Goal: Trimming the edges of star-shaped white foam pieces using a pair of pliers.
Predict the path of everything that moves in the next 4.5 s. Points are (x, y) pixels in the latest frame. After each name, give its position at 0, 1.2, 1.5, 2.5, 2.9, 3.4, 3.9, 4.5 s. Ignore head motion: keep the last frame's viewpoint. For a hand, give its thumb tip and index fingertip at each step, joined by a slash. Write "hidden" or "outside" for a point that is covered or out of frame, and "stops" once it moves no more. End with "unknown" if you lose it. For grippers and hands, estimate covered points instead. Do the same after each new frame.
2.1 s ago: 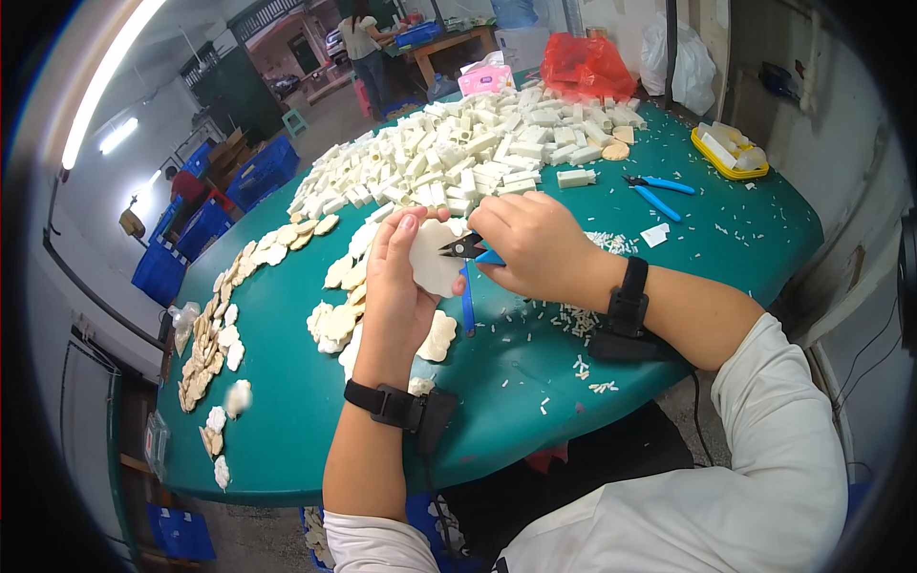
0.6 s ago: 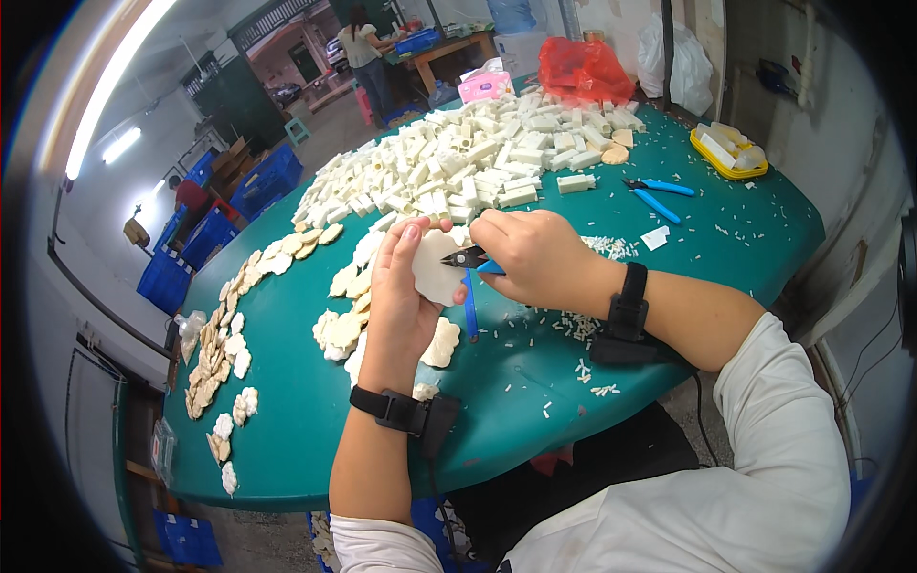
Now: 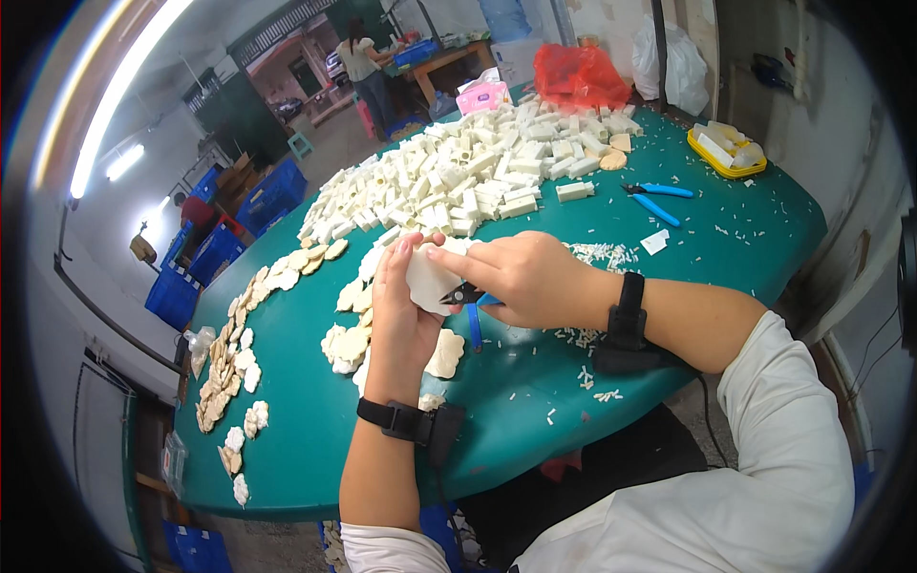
blue-handled cutting pliers: (470, 294) (468, 317) (467, 316) (468, 311) (468, 307) (470, 303) (472, 296) (469, 282)
small stack of white star-shaped pieces: (433, 281) (420, 276) (419, 276) (419, 274) (419, 275) (420, 275) (403, 271) (425, 279)
left hand: (403, 241)/(419, 237) (384, 244)/(404, 241) stops
right hand: (486, 299)/(440, 253) (484, 323)/(426, 279) (485, 325)/(427, 281) (480, 324)/(429, 274) (482, 321)/(433, 277) (484, 320)/(437, 268) (466, 312)/(458, 272) (469, 301)/(475, 267)

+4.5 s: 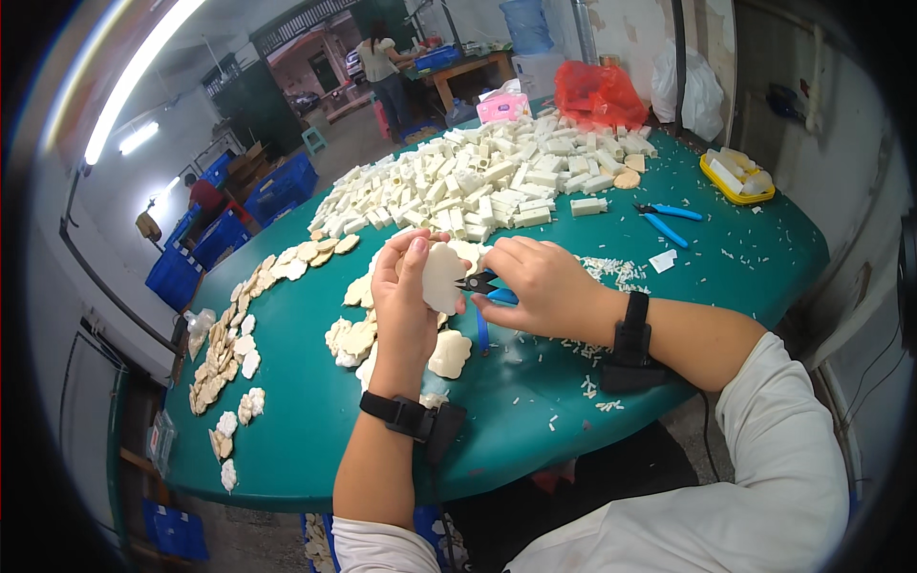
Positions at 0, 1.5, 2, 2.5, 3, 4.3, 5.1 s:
left hand: (417, 240)/(425, 233) (433, 240)/(438, 238) stops

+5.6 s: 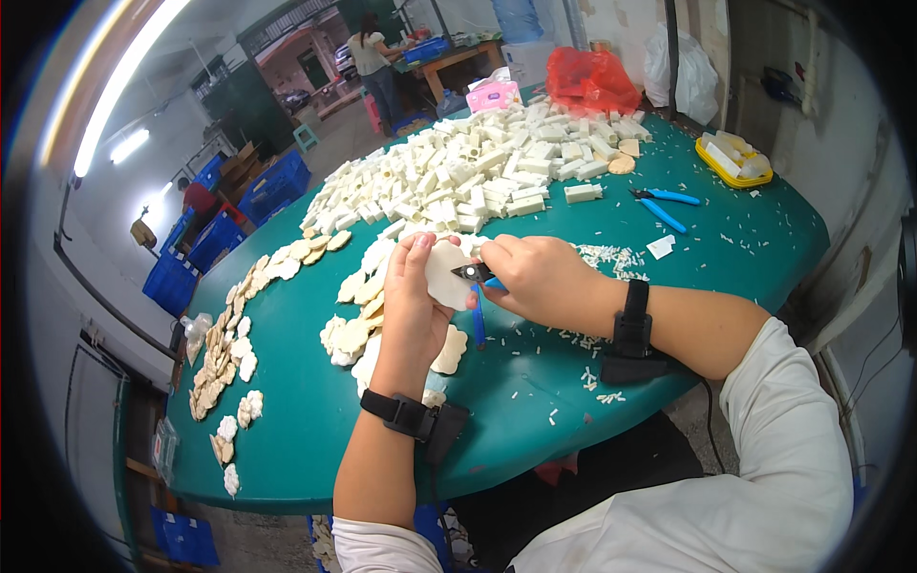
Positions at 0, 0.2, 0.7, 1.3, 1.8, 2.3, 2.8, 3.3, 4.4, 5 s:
blue-handled cutting pliers: (479, 274) (479, 274) (480, 316) (480, 322) (481, 331) (488, 352) (484, 351) (484, 350) (484, 334) (484, 332)
small stack of white star-shaped pieces: (449, 275) (443, 274) (438, 274) (435, 272) (436, 274) (447, 286) (442, 285) (445, 285) (436, 282) (343, 267)
left hand: (423, 234)/(432, 234) (417, 235)/(432, 237) (408, 238)/(420, 235) (406, 240)/(418, 235) (408, 244)/(421, 241) (425, 244)/(451, 246) (415, 245)/(450, 244) (423, 247)/(438, 248) (402, 242)/(436, 244) (301, 248)/(325, 246)
right hand: (492, 290)/(495, 266) (490, 294)/(484, 263) (494, 324)/(444, 265) (489, 331)/(437, 276) (490, 338)/(439, 288) (500, 354)/(446, 308) (492, 359)/(442, 305) (493, 359)/(443, 306) (491, 339)/(433, 302) (510, 316)/(431, 301)

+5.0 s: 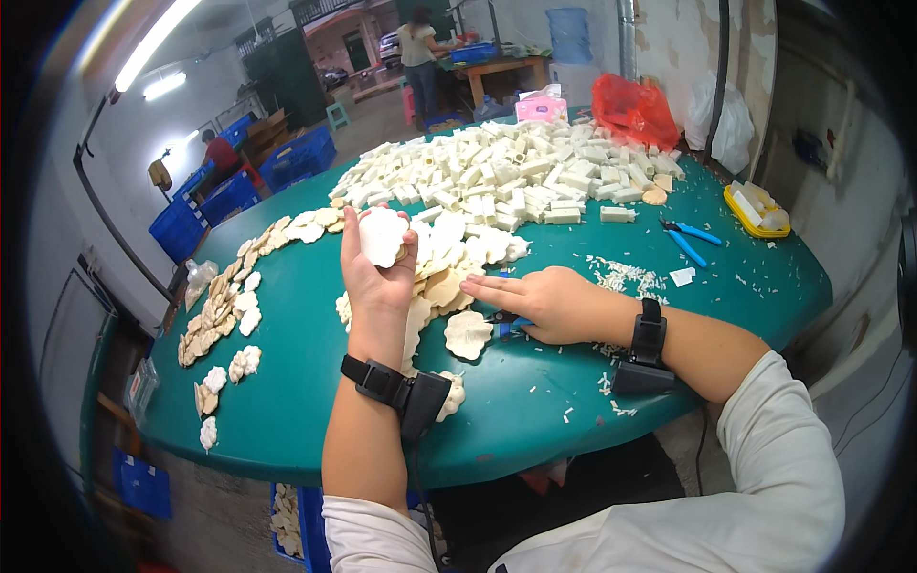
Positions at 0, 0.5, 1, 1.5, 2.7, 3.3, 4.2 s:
blue-handled cutting pliers: (509, 325) (509, 315) (505, 311) (509, 316) (517, 298) (521, 271) (542, 247)
small stack of white star-shaped pieces: (381, 236) (398, 239) (409, 242) (413, 243) (419, 246) (464, 281) (466, 287)
cream star-shaped piece: hidden hidden hidden (465, 292) (487, 309) (483, 248) (487, 260)
cream star-shaped piece: (443, 286) (443, 286) (451, 299) (450, 330) stops
left hand: (343, 208)/(366, 212) (361, 209)/(381, 214) (374, 210)/(392, 216) (379, 208)/(395, 217) (390, 208)/(404, 217) (451, 214)/(476, 234) (479, 247)/(480, 231)
right hand: (534, 315)/(465, 285) (533, 315)/(471, 286) (530, 319)/(474, 297) (512, 321)/(478, 293) (526, 308)/(510, 287) (539, 266)/(517, 254) (523, 261)/(513, 247)

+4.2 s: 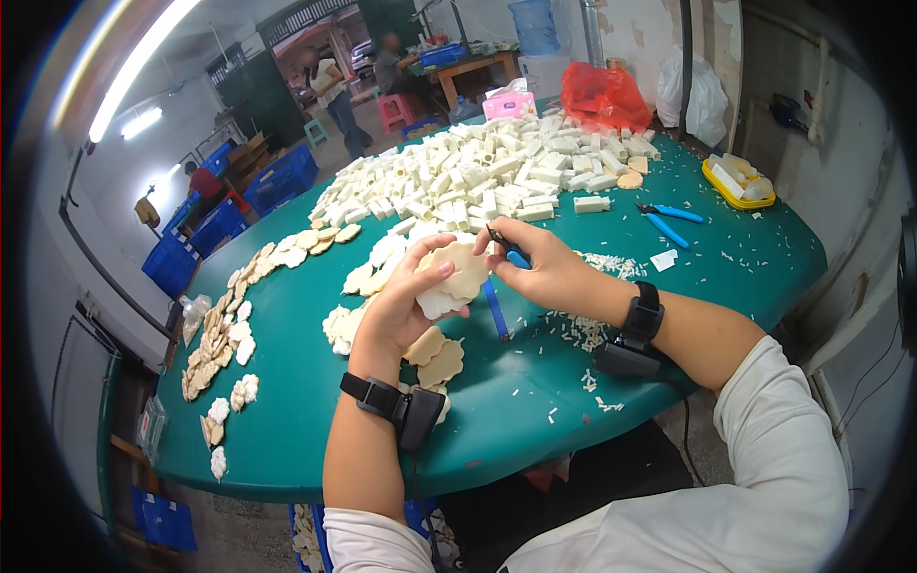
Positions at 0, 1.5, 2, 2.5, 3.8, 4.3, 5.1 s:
blue-handled cutting pliers: (510, 249) (502, 275) (500, 270) (506, 263) (492, 296) (492, 286) (498, 259)
small stack of white star-shaped pieces: (440, 298) (427, 305) (426, 305) (428, 300) (432, 292) (439, 295) (461, 278)
cream star-shaped piece: (457, 269) (442, 275) (442, 273) (444, 266) (452, 260) (449, 259) (486, 317)
left hand: (446, 258)/(448, 240) (423, 271)/(444, 241) (424, 270)/(445, 240) (425, 264)/(445, 235) (417, 234)/(436, 232) (406, 232)/(445, 228) (458, 251)/(458, 236)
right hand: (492, 266)/(481, 253) (495, 286)/(488, 261) (491, 282)/(494, 258) (502, 277)/(504, 254) (497, 307)/(451, 266) (507, 289)/(455, 264) (501, 273)/(493, 242)

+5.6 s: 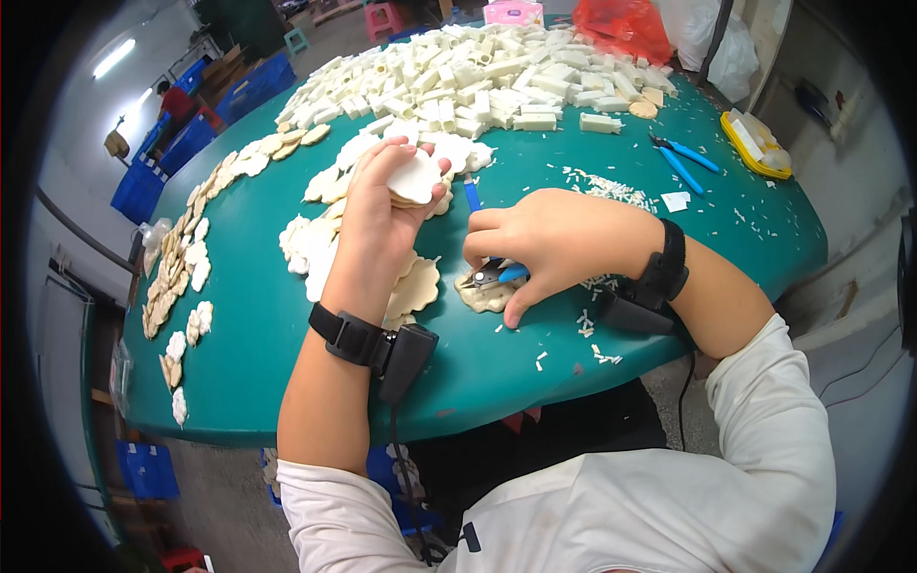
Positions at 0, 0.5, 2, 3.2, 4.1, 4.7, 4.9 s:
blue-handled cutting pliers: (494, 275) (502, 165) (495, 151) (488, 159) stops
small stack of white star-shaped pieces: (413, 178) (436, 197) (433, 216) stops
cream star-shaped piece: (487, 292) (482, 194) (449, 154) (450, 162) stops
left hand: (411, 145)/(406, 138) (444, 144)/(456, 148) (411, 148)/(463, 124) (424, 154)/(465, 129) (417, 156)/(460, 132) (423, 154)/(459, 132) (426, 156)/(459, 133)
right hand: (513, 313)/(495, 260) (489, 192)/(480, 163) (484, 213)/(495, 122) (487, 217)/(501, 137) (482, 215)/(499, 141) stops

